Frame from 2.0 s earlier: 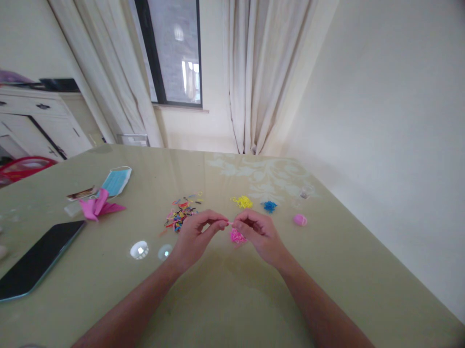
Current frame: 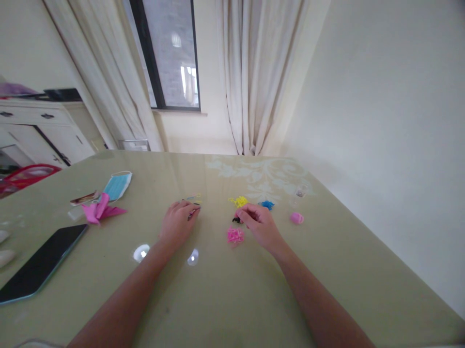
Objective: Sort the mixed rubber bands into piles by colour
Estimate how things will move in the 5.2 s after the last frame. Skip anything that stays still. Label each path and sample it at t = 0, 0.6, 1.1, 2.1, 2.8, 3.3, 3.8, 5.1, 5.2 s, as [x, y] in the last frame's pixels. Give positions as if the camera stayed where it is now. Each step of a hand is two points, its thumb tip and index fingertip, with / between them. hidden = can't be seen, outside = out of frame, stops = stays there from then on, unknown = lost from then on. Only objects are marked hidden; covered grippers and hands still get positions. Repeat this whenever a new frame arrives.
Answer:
blue rubber band: hidden [225, 225] [229, 228] [229, 230] [228, 223] [262, 199] hidden hidden hidden
left hand: [198, 210]/[201, 210] [224, 225]/[225, 227] [224, 224]/[225, 232] [225, 224]/[224, 235] [225, 224]/[225, 223] [197, 213]/[198, 207] [193, 211]/[197, 214] [197, 213]/[201, 215] [196, 214]/[200, 216]
right hand: [236, 211]/[235, 219] [225, 224]/[226, 227] [230, 225]/[232, 233] [230, 227]/[233, 240] [230, 228]/[231, 228] [262, 199]/[261, 202] [270, 199]/[267, 202] [229, 222]/[226, 226] [229, 226]/[228, 229]

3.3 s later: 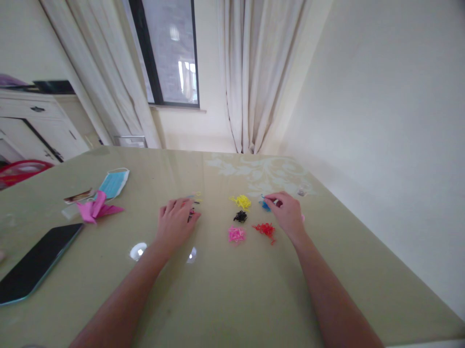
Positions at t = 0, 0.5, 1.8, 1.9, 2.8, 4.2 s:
left hand: [197, 211]/[197, 205] [193, 210]/[196, 212] [196, 211]/[200, 213] [196, 212]/[200, 215] [226, 223]/[224, 230] [195, 211]/[196, 213]
right hand: [263, 198]/[261, 201] [270, 197]/[267, 200] [231, 221]/[228, 224] [231, 225]/[229, 228] [231, 227]/[231, 228] [236, 226]/[240, 232]

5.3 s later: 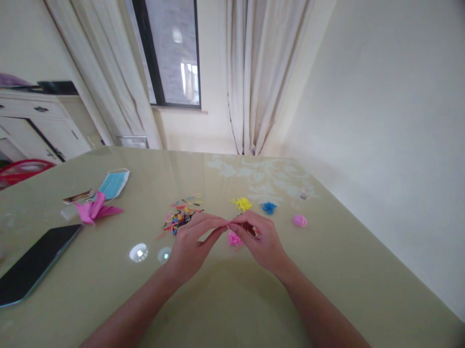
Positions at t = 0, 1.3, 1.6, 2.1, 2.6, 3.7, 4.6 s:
red rubber band: hidden hidden hidden hidden [228, 227] [255, 214] hidden
left hand: [224, 228]/[230, 225] [214, 213]/[218, 218] [198, 216]/[200, 218] [209, 212]/[210, 215] [229, 226]/[224, 227] [212, 213]/[213, 214] [203, 214]/[202, 212]
right hand: [230, 226]/[229, 229] [233, 226]/[235, 234] [235, 230]/[236, 236] [235, 224]/[236, 232] [228, 231]/[228, 228] [258, 212]/[257, 216] [267, 215]/[260, 218]

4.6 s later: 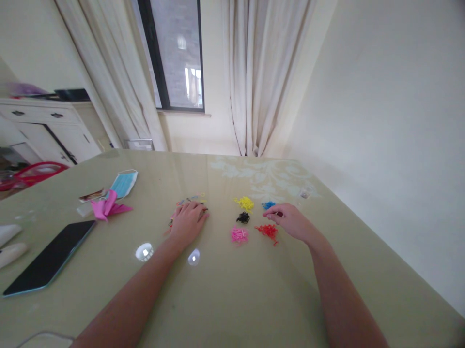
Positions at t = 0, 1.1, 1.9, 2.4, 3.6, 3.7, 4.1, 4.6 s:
pink rubber band: hidden hidden hidden hidden hidden [203, 211] [211, 209] [231, 227]
left hand: [206, 213]/[205, 211] [203, 212]/[204, 214] [227, 219]/[229, 220] [229, 223]/[230, 226] [197, 213]/[200, 215] [199, 210]/[201, 213] [211, 206]/[209, 205] [230, 227]/[230, 226]
right hand: [268, 214]/[262, 218] [248, 213]/[242, 215] [231, 222]/[230, 223] [235, 225]/[233, 234] [249, 214]/[246, 216] [249, 213]/[246, 216] [241, 214]/[239, 216] [233, 228]/[230, 231]

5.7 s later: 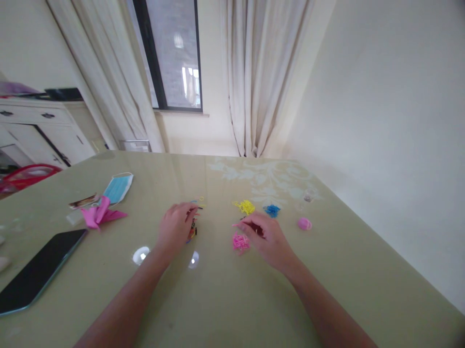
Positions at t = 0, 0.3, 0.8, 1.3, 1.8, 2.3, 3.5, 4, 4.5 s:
red rubber band: hidden hidden hidden [203, 208] [214, 214] [232, 229] [270, 227] hidden hidden
left hand: [196, 208]/[199, 211] [198, 214]/[201, 215] [199, 215]/[200, 218] [200, 207]/[203, 209] [212, 210]/[212, 210] [231, 229]/[231, 229] [196, 216]/[198, 216] [194, 211]/[196, 214] unknown
right hand: [238, 222]/[237, 230] [238, 225]/[234, 230] [241, 231]/[241, 237] [241, 234]/[242, 241] [240, 235]/[242, 238] [236, 229]/[235, 236] [272, 224]/[272, 227] [273, 226]/[273, 229] [255, 222]/[255, 226]

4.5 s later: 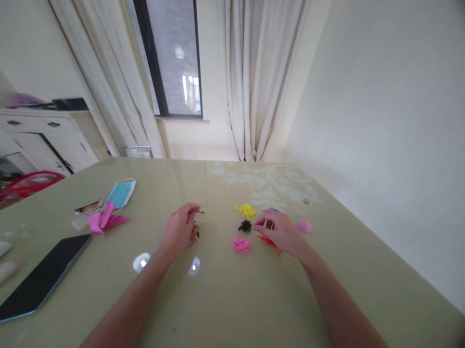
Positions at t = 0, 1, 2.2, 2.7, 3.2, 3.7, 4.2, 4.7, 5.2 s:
yellow rubber band: hidden [230, 236] [252, 208] hidden hidden hidden hidden hidden hidden
yellow rubber band: [216, 220] hidden hidden hidden [229, 227] [230, 225] [233, 228] [231, 227] [250, 208]
right hand: [255, 225]/[256, 230] [226, 241]/[228, 245] [254, 209]/[252, 211] [250, 210]/[249, 215] [231, 226]/[230, 230] [234, 226]/[234, 227] [234, 228]/[233, 227] [238, 226]/[235, 227] [252, 206]/[249, 208]

